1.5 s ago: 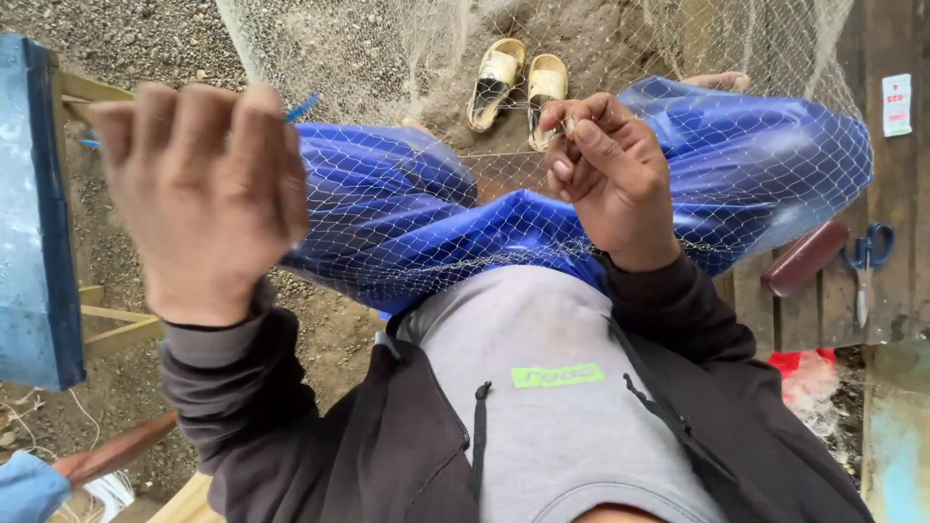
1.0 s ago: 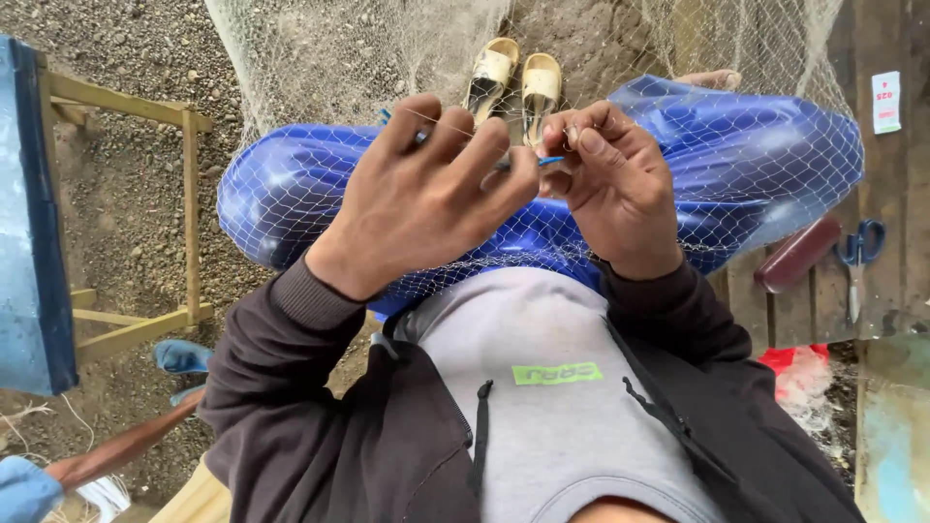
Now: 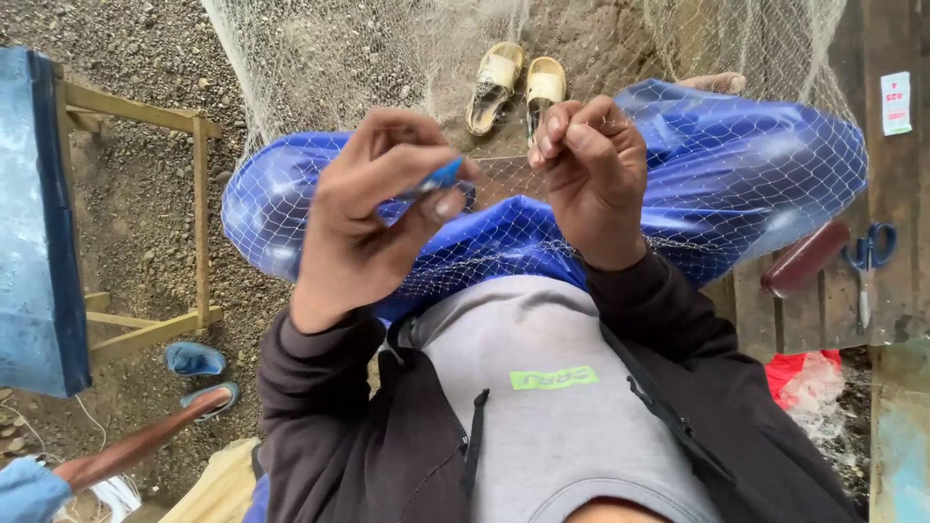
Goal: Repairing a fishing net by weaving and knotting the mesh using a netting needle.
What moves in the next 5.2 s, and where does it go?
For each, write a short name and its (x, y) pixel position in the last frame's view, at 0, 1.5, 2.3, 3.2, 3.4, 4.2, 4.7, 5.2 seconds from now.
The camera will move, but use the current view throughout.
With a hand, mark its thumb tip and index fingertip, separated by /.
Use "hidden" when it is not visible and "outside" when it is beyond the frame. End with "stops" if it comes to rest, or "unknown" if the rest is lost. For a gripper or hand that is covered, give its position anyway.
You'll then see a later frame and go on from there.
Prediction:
blue netting needle: (429, 186) (272, 208) (504, 170) (556, 128) (571, 136) (578, 311) (559, 308) (540, 292)
white mesh fishing net: (530, 157) (535, 151) (547, 149) (568, 143) (568, 144) (547, 156) (531, 155) (516, 153)
left hand: (455, 195)/(463, 178) (305, 222)/(415, 188) (490, 142)/(582, 73) (559, 137)/(655, 59) (592, 140)/(677, 69) (605, 300)/(614, 293) (581, 289)/(573, 299) (561, 271)/(590, 267)
right hand: (567, 132)/(577, 147) (558, 134)/(575, 115) (556, 132)/(569, 118) (575, 138)/(550, 114) (571, 142)/(559, 122) (562, 185)/(568, 165) (561, 184)/(566, 163) (558, 164)/(539, 142)

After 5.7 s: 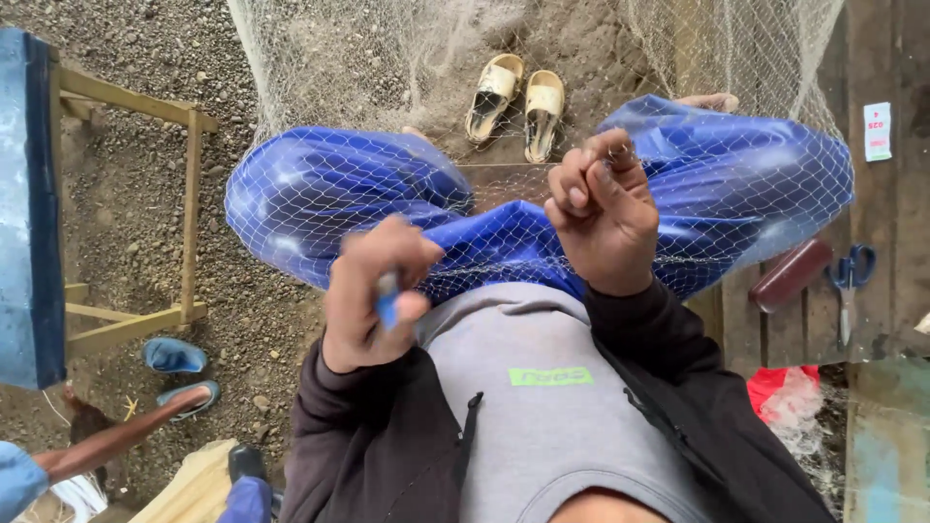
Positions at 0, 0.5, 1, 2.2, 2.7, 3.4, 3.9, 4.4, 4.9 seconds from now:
blue netting needle: (387, 298) (509, 180) (517, 178) (553, 180) (516, 227) (462, 296) hidden hidden hidden
white mesh fishing net: (538, 163) (540, 166) (541, 166) (547, 166) (539, 166) (531, 170) (528, 174) (517, 176) (513, 175)
left hand: (410, 306)/(449, 259) (518, 186)/(525, 173) (527, 186)/(538, 166) (571, 200)/(591, 184) (439, 264)/(422, 231) (456, 289)/(495, 261) (483, 235)/(502, 203) (470, 261)/(489, 232) (466, 260)/(487, 235)
right hand: (595, 161)/(594, 159) (599, 199)/(599, 196) (601, 202)/(603, 200) (590, 156)/(584, 146) (588, 123)/(589, 131) (538, 158)/(530, 149) (579, 171)/(572, 174) (551, 169)/(533, 184) (552, 165)/(542, 183)

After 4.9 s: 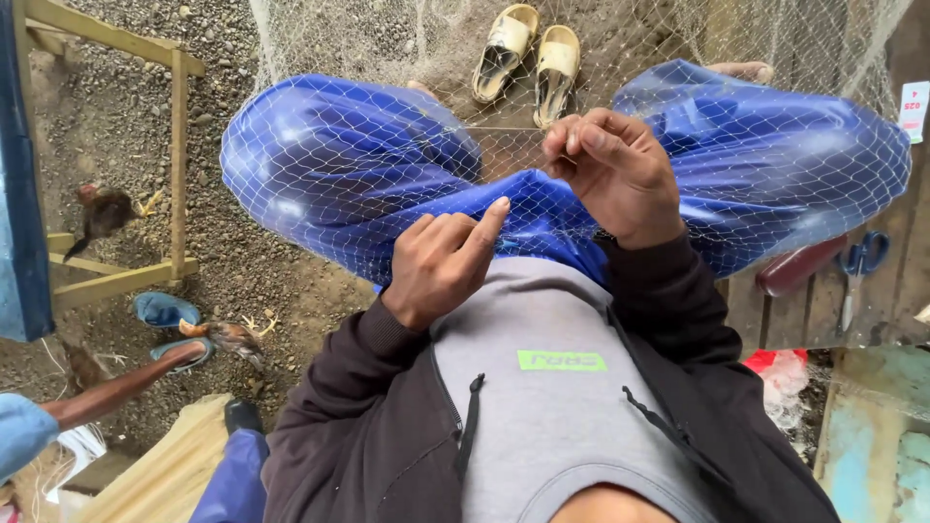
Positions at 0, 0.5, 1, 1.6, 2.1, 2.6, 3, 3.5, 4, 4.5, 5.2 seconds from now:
blue netting needle: hidden hidden (438, 297) (366, 386) (528, 135) (582, 139) (465, 387) (505, 179) (505, 223) (505, 262) (403, 326)
white mesh fishing net: (541, 138) (548, 138) (556, 134) (562, 131) (568, 133) (568, 134) (582, 133) (583, 134) (588, 134) (573, 138) (560, 135)
left hand: (484, 230)/(509, 204) (485, 234)/(512, 209) (455, 280)/(489, 259) (347, 379)/(387, 354) (540, 151)/(531, 123) (599, 156)/(614, 129) (507, 406)/(491, 364) (575, 177)/(589, 175) (562, 199)/(549, 182) (557, 290)/(566, 238) (383, 316)/(393, 318)
right hand: (585, 129)/(572, 148) (585, 134)/(576, 152) (592, 129)/(590, 144) (608, 131)/(605, 151) (615, 139)/(612, 161) (607, 153)/(599, 160) (614, 128)/(606, 158) (622, 123)/(611, 146) (619, 122)/(615, 146) (612, 112)/(603, 138) (599, 120)/(594, 140)

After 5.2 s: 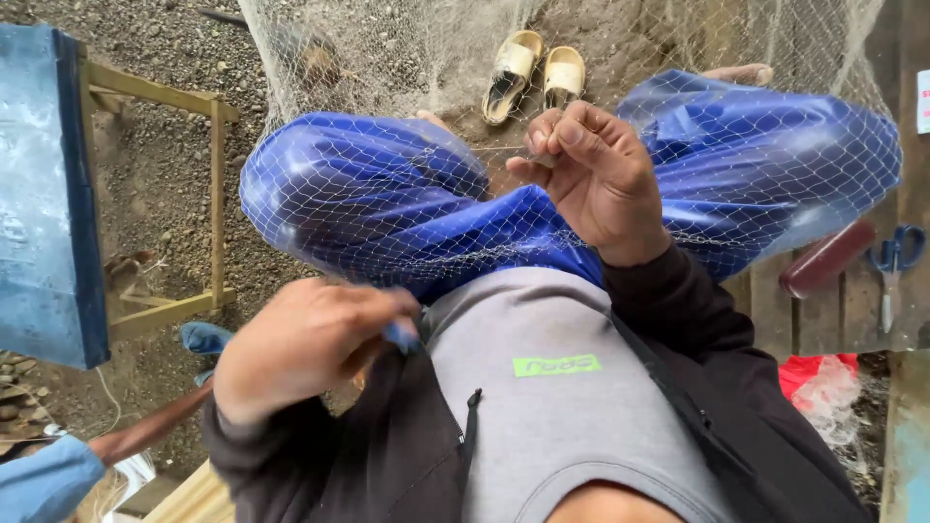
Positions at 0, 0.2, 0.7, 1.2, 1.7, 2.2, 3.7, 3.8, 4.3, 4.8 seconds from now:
blue netting needle: (395, 334) (244, 292) (467, 296) (458, 304) (463, 305) (437, 292) (526, 181) (544, 182) (560, 182) hidden
white mesh fishing net: (530, 148) (530, 145) (531, 153) (523, 159) (519, 164) (533, 157) (545, 153) (545, 153) (546, 149) (553, 151)
left hand: (376, 325)/(386, 327) (254, 265)/(191, 197) (482, 276)/(488, 225) (456, 276)/(488, 249) (460, 275)/(487, 249) (446, 274)/(461, 228) (543, 211)/(535, 180) (556, 205)/(557, 168) (575, 237)/(543, 267) (512, 222)/(508, 223)
right hand: (565, 132)/(563, 150) (563, 127)/(563, 147) (560, 152)/(556, 173) (550, 186)/(550, 201) (550, 186)/(541, 202) (582, 164)/(573, 181) (571, 172)/(567, 196) (569, 169)/(566, 191) (555, 150)/(562, 176) (586, 138)/(572, 154)

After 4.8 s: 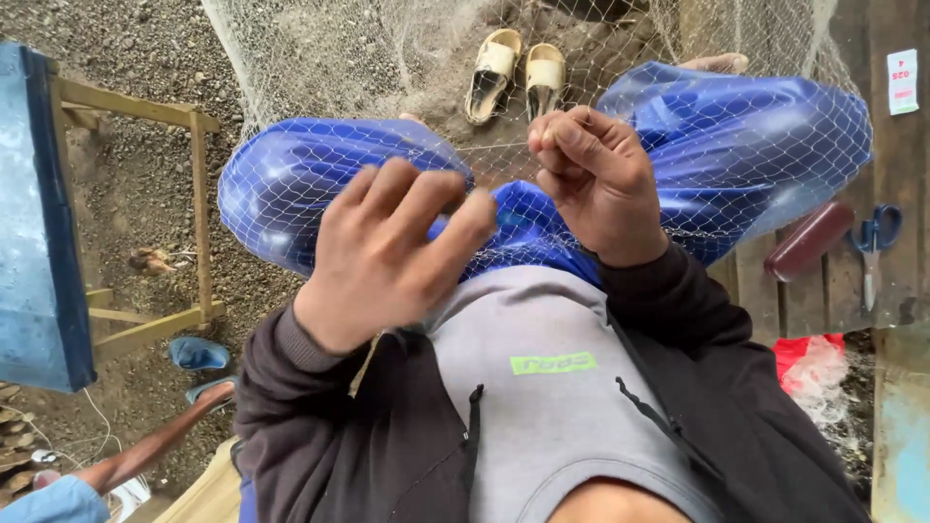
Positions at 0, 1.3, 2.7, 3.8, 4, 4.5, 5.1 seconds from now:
blue netting needle: hidden (242, 355) (477, 289) (462, 147) (487, 145) (497, 177) (521, 168)
left hand: (489, 217)/(485, 218) (286, 331)/(305, 323) (477, 268)/(504, 230) (458, 149)/(478, 137) (484, 141)/(501, 131) (501, 183)/(493, 171) (518, 201)/(514, 175)
right hand: (560, 130)/(548, 147) (549, 125)/(551, 144) (564, 165)/(551, 184) (568, 149)/(556, 165) (567, 146)/(553, 164) (547, 166)/(552, 188) (564, 151)/(569, 169)

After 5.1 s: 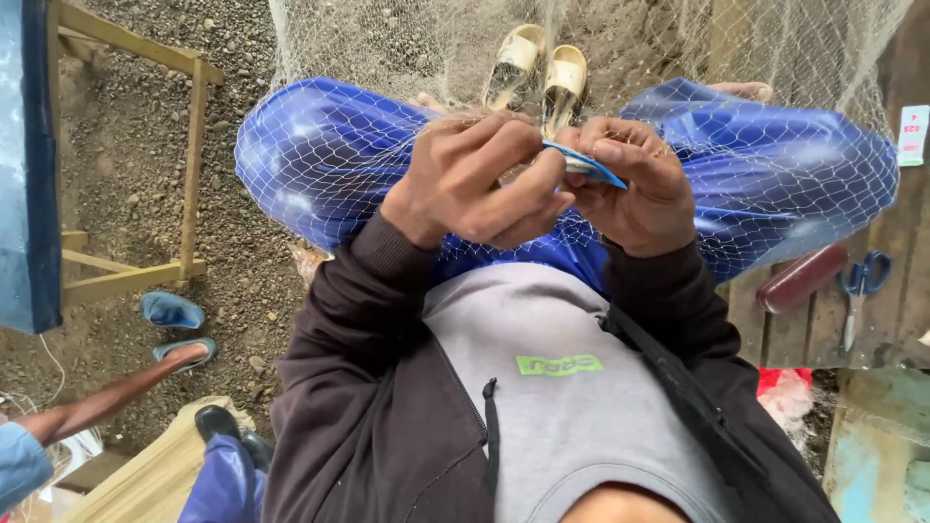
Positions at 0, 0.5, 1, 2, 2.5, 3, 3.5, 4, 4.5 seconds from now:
blue netting needle: (559, 157) (546, 168) (573, 126) (592, 297) (475, 149) (551, 141) (555, 265) (161, 239) (149, 103)
white mesh fishing net: (552, 148) (548, 154) (559, 144) (570, 139) (579, 139) (590, 142) (587, 141) (566, 132) (560, 126)
left hand: (560, 188)/(558, 161) (552, 214)/(534, 189) (600, 229)/(585, 173) (621, 400)/(627, 380) (514, 147)/(539, 164) (632, 175)/(611, 169) (607, 279)/(598, 250) (219, 283)/(286, 367) (151, 67)/outside
right hand: (601, 146)/(602, 166) (586, 151)/(576, 166) (603, 127)/(601, 156) (596, 134)/(591, 157) (615, 123)/(601, 145) (624, 120)/(603, 140) (621, 118)/(614, 144) (610, 124)/(598, 137) (606, 123)/(593, 136)

